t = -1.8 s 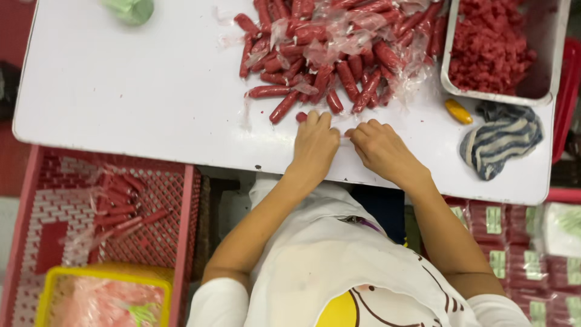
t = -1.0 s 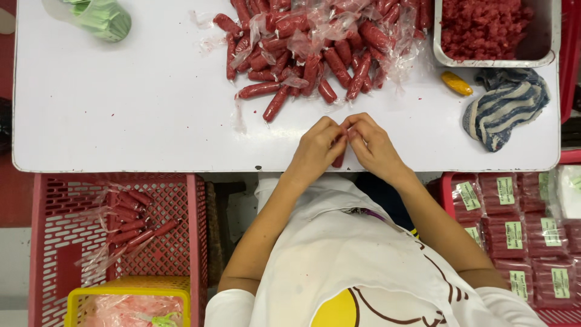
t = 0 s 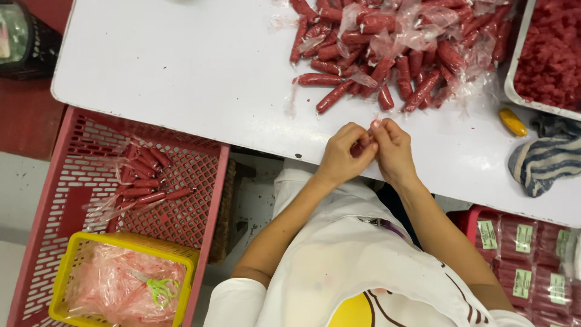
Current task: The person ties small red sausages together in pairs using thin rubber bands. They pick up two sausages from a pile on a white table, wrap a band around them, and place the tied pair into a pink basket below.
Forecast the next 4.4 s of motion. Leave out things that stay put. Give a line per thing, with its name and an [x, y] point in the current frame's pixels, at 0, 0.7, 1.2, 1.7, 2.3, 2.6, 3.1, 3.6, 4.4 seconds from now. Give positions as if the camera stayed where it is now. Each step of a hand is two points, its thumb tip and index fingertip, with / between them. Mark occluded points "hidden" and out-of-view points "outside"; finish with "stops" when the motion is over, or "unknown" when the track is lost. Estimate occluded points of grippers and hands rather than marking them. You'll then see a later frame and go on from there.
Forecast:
red sausage in plastic casing: [358, 148] [185, 151] [191, 162] stops
red sausage in plastic casing: [319, 80] [308, 89] [388, 145] [346, 147] [422, 172] [457, 169] [389, 129] [386, 155] [382, 148]
left hand: [376, 144]/[367, 144] [183, 161]/[174, 155] [394, 133]/[392, 144] [349, 135]/[358, 140] [434, 149]/[421, 160] [448, 154]/[437, 159] [381, 146]/[385, 144] [380, 145]/[379, 140] [364, 138]/[365, 145]
right hand: [373, 123]/[368, 131] [280, 96]/[282, 95] [413, 96]/[409, 95] [355, 145]/[348, 121] [450, 148]/[458, 138] outside [407, 143]/[404, 140] [391, 142]/[383, 149] [377, 141]/[372, 136]

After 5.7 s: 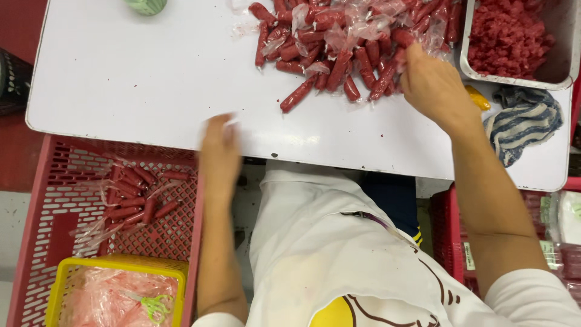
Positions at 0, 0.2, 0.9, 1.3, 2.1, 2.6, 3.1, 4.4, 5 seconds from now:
red sausage in plastic casing: [400, 68] [385, 86] [344, 174] [345, 107] [343, 142] [346, 133] [372, 138] [160, 234] [160, 234]
red sausage in plastic casing: hidden hidden hidden hidden hidden hidden hidden [373, 152] [360, 133]
left hand: [231, 131]/[233, 117] [365, 99]/[364, 78] [357, 142]/[354, 152] [330, 127]/[328, 121] [348, 124]/[345, 125] [346, 125]/[347, 128] [389, 128]/[389, 129] [379, 127]/[387, 138] [366, 122]/[361, 135]
right hand: [410, 67]/[410, 70] [425, 90]/[415, 90] [345, 95]/[351, 104] [340, 127]/[343, 132] [358, 125]/[356, 116] [357, 123]/[353, 120] [399, 111]/[395, 115] [397, 104]/[402, 106] [362, 125]/[377, 126]

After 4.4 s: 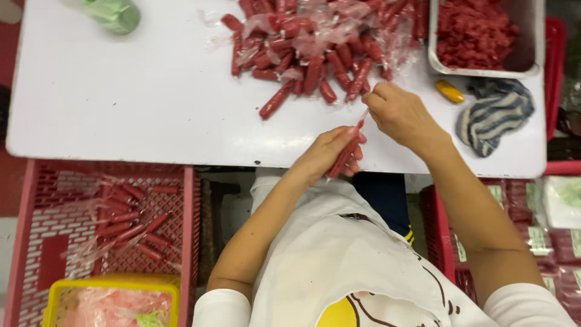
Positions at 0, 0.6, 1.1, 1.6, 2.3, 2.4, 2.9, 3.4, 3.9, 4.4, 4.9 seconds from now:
red sausage in plastic casing: [343, 156] [337, 138] [355, 147] [304, 132] [338, 133] [338, 136] [316, 138] [338, 143] [277, 152] [150, 214] [150, 214]
red sausage in plastic casing: hidden hidden hidden hidden hidden hidden hidden hidden hidden [243, 101] [356, 156]
left hand: [354, 129]/[363, 138] [340, 125]/[337, 138] [376, 117]/[369, 130] [317, 138]/[321, 137] [338, 132]/[335, 130] [336, 130]/[334, 131] [312, 130]/[311, 135] [350, 138]/[344, 139] [282, 136]/[287, 135] [317, 98]/[307, 74] [359, 128]/[366, 145]
right hand: [370, 104]/[375, 106] [338, 128]/[352, 127] [476, 46]/[476, 59] [347, 129]/[341, 126] [347, 127]/[340, 129] [344, 135]/[343, 117] [321, 129]/[313, 124] [347, 117]/[343, 124] [319, 75]/[315, 73] [322, 82]/[306, 74] [331, 98]/[335, 107]

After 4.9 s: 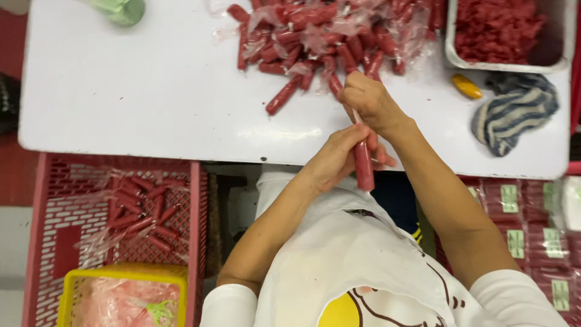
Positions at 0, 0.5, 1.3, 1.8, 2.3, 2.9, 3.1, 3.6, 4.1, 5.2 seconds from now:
red sausage in plastic casing: [363, 165] [316, 131] [330, 145] [345, 138] [354, 143] [144, 250] stops
red sausage in plastic casing: hidden hidden hidden hidden hidden [335, 76] [343, 83] [347, 160] [312, 121] [321, 119]
left hand: [368, 128]/[375, 147] [316, 136]/[314, 129] [331, 131]/[327, 131] [341, 130]/[343, 131] [368, 132]/[369, 134] [234, 149]/[237, 138] [339, 101]/[333, 65] [359, 128]/[366, 147] [318, 115]/[320, 117] [336, 122]/[337, 120]
right hand: [341, 95]/[344, 104] [322, 132]/[327, 139] [336, 134]/[334, 129] [346, 122]/[345, 123] [394, 90]/[396, 94] [334, 84]/[340, 81] [359, 94]/[360, 88] [387, 67]/[388, 86] [327, 112]/[331, 108] [368, 116]/[344, 90]

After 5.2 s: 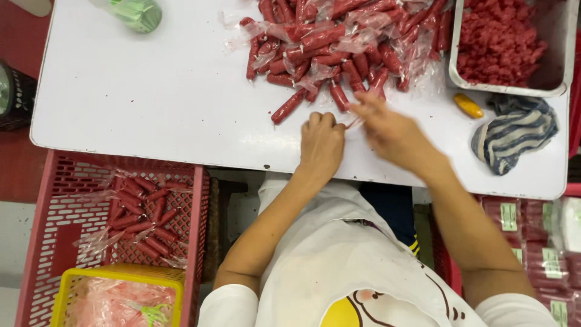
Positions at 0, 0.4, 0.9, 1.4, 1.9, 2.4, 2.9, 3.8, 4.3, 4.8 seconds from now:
red sausage in plastic casing: [324, 130] [339, 135] [349, 143] [329, 147] [355, 144] [250, 160] hidden hidden hidden hidden
red sausage in plastic casing: hidden hidden hidden hidden hidden hidden [351, 103] [303, 138] [372, 173] [329, 140]
left hand: [339, 134]/[340, 132] [322, 150]/[320, 143] [350, 142]/[348, 141] [324, 138]/[324, 141] [363, 138]/[358, 138] [259, 153]/[262, 148] [352, 122]/[346, 94] [307, 135]/[311, 132] [393, 145]/[385, 158] [342, 129]/[348, 134]
right hand: [370, 129]/[348, 104] [330, 155]/[335, 155] [357, 144]/[353, 138] [335, 136]/[329, 133] [368, 130]/[367, 133] [323, 92]/[332, 67] [370, 93]/[364, 79] [315, 129]/[321, 126] [418, 129]/[430, 119] [453, 65]/[441, 35]

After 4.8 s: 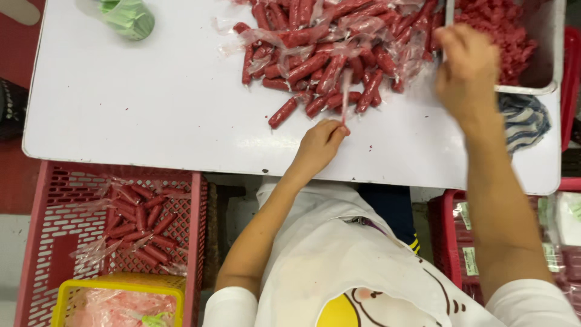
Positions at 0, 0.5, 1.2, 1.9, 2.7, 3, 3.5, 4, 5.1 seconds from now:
red sausage in plastic casing: [329, 141] [338, 143] [332, 157] [352, 151] [160, 200] hidden hidden hidden hidden
red sausage in plastic casing: hidden hidden hidden hidden [348, 66] [326, 101] [351, 171] [299, 141] [289, 158]
left hand: [342, 129]/[348, 134] [322, 150]/[320, 143] [331, 143]/[328, 143] [358, 151]/[356, 151] [189, 179]/[179, 185] [274, 134]/[273, 115] [364, 143]/[374, 152] [299, 137]/[303, 138] [312, 160]/[316, 157]
right hand: [451, 63]/[438, 32] [335, 158]/[335, 157] [334, 145]/[332, 138] [359, 131]/[357, 136] [341, 64]/[341, 63] [339, 89]/[329, 84] [401, 96]/[397, 92] [312, 134]/[317, 134] [336, 146]/[332, 142]

